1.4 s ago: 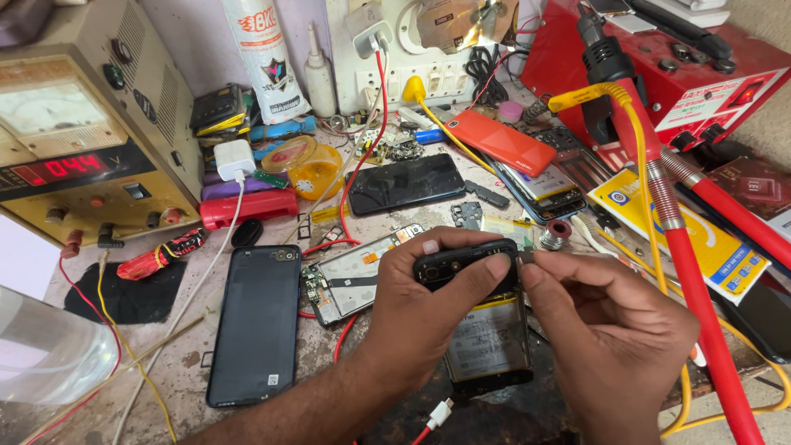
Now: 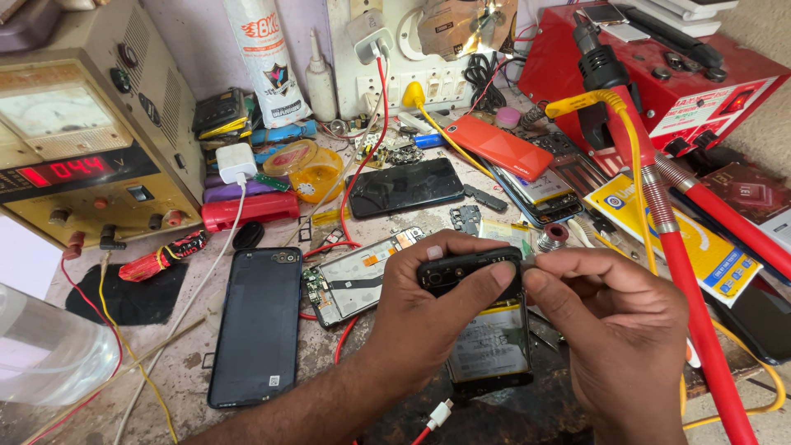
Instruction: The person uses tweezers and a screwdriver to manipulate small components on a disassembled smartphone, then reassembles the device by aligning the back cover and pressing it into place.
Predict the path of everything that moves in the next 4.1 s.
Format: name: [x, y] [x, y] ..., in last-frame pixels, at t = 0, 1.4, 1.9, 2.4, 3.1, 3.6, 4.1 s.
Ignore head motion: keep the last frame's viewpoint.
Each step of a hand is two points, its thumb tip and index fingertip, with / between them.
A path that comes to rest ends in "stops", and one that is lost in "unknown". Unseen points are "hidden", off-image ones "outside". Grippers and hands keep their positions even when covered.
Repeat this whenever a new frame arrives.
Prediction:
small thin metal blade: [526, 265] [529, 267] [529, 271] [528, 273] hidden hidden [545, 260]
left hand: [505, 273]/[507, 260] [502, 277]/[501, 263] [504, 281]/[507, 266] [504, 278]/[509, 270] [523, 291]/[527, 260] [525, 296]/[532, 261] [521, 291]/[516, 261]
right hand: [538, 285]/[550, 257] [539, 289]/[551, 259] [537, 291]/[551, 269] [536, 292]/[552, 270] [547, 286]/[549, 264] [546, 288]/[547, 270] [565, 291]/[557, 260]

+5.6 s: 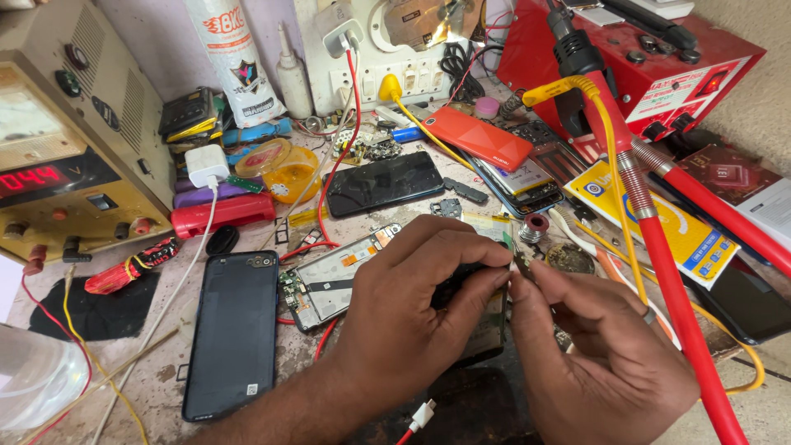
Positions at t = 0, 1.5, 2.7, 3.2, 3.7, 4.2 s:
opened black smartphone with exposed battery: [477, 321] [461, 306] [453, 297] stops
right hand: [518, 287]/[540, 265] [508, 286]/[530, 287] [509, 286]/[528, 276] [503, 283]/[522, 278] [515, 287]/[536, 278] [509, 284]/[530, 274]

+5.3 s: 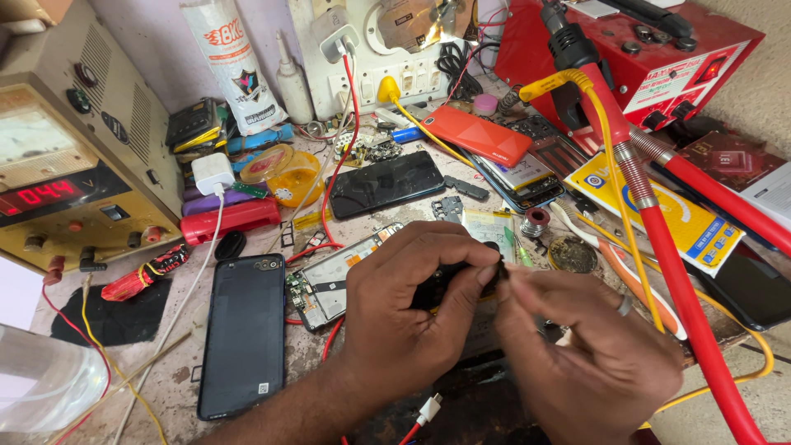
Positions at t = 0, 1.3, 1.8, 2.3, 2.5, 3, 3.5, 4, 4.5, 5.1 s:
opened black smartphone with exposed battery: [460, 309] [509, 350] [483, 339] [472, 341] [466, 343] [465, 348] [464, 350] [463, 347] stops
black metal tweezers: hidden hidden hidden hidden hidden hidden hidden [619, 244] [631, 313] [666, 303]
small thin metal blade: [503, 271] [586, 283] hidden hidden hidden hidden hidden hidden hidden hidden
left hand: [482, 268]/[483, 254] [528, 315]/[523, 297] [487, 287]/[487, 271] [479, 291]/[478, 275] stops
right hand: [502, 288]/[520, 276] [596, 320]/[633, 290] [515, 305]/[519, 279] [500, 336]/[503, 306] [515, 318]/[520, 293] [511, 327]/[522, 309] [515, 318]/[526, 285] [606, 263]/[607, 236] [593, 298]/[626, 296] [654, 321]/[673, 334]

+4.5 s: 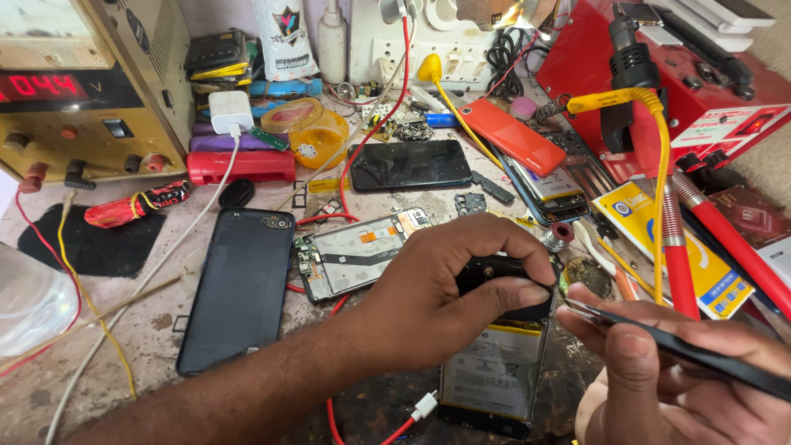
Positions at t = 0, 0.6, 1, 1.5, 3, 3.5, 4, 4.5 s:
opened black smartphone with exposed battery: [496, 349] [492, 346] [490, 348] [487, 346] [492, 349] [500, 354] [514, 368] [516, 372]
black metal tweezers: [680, 347] [691, 344] [684, 343] [664, 351] [668, 360] [702, 370] [736, 372] [742, 373]
left hand: [534, 296]/[537, 277] [531, 293]/[534, 274] [529, 297]/[532, 278] [531, 294]/[534, 272] [534, 297]/[539, 276] [539, 303]/[541, 282] [558, 328]/[558, 318] [560, 330]/[562, 319]
right hand: [639, 324]/[677, 330] [675, 358]/[692, 375] [619, 320]/[628, 296] [624, 330]/[642, 340] [622, 328]/[661, 342] [655, 317]/[652, 295] [612, 341]/[690, 361] [602, 336]/[683, 355]

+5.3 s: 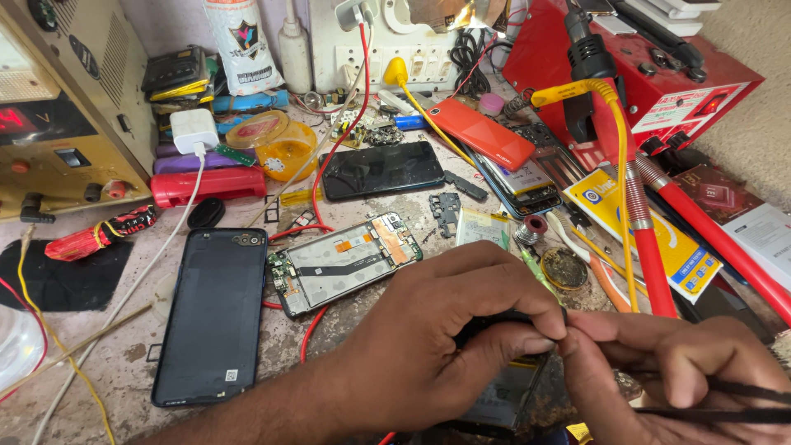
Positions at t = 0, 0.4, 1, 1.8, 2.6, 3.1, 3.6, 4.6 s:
opened black smartphone with exposed battery: [504, 377] [506, 371] [507, 370] [509, 372] [514, 376] [514, 378] [521, 380] [504, 372]
black metal tweezers: [717, 398] [730, 413] [727, 393] [738, 401] [753, 393] [749, 401] [757, 393] [739, 356]
left hand: [539, 340]/[542, 331] [540, 355]/[554, 335] [548, 360]/[554, 338] [551, 377]/[565, 357] [560, 388]/[576, 372] [555, 377]/[570, 361] [557, 377]/[573, 361] [535, 336]/[545, 303]
right hand: [594, 336]/[666, 360] [595, 351]/[667, 382] [588, 351]/[667, 393] [602, 365]/[684, 397] [602, 376]/[684, 406] [604, 367]/[686, 405] [600, 364]/[682, 412] [570, 337]/[651, 374]

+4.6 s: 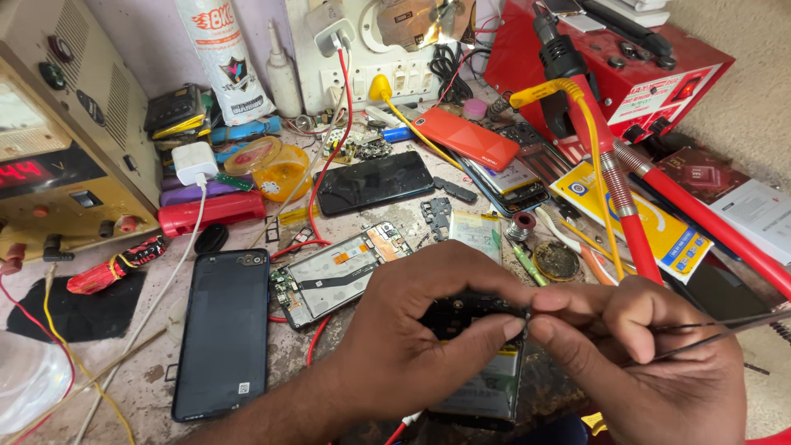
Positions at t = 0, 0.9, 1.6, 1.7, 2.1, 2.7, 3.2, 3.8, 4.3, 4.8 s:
opened black smartphone with exposed battery: [480, 365] [484, 368] [476, 371] [478, 371] [480, 373] [469, 368] [441, 262] [435, 330] [405, 335] [401, 332]
black metal tweezers: [707, 334] [687, 321] [680, 306] [680, 313] [703, 357] [677, 278] [596, 219] [563, 276] [490, 301] [486, 300]
left hand: [507, 329]/[512, 297] [502, 324]/[509, 247] [499, 308]/[484, 219] [500, 309]/[486, 223] [499, 318]/[482, 232] [495, 312]/[475, 228] [487, 327]/[424, 207] [440, 383]/[473, 328] [429, 393]/[462, 345] [428, 385]/[455, 345]
right hand: [553, 330]/[628, 359] [546, 320]/[615, 348] [540, 318]/[607, 336] [543, 325]/[609, 344] [558, 325]/[631, 365] [526, 304]/[595, 326] [504, 244]/[548, 256] [522, 287]/[541, 297] [487, 321]/[499, 294] [546, 318]/[557, 301]

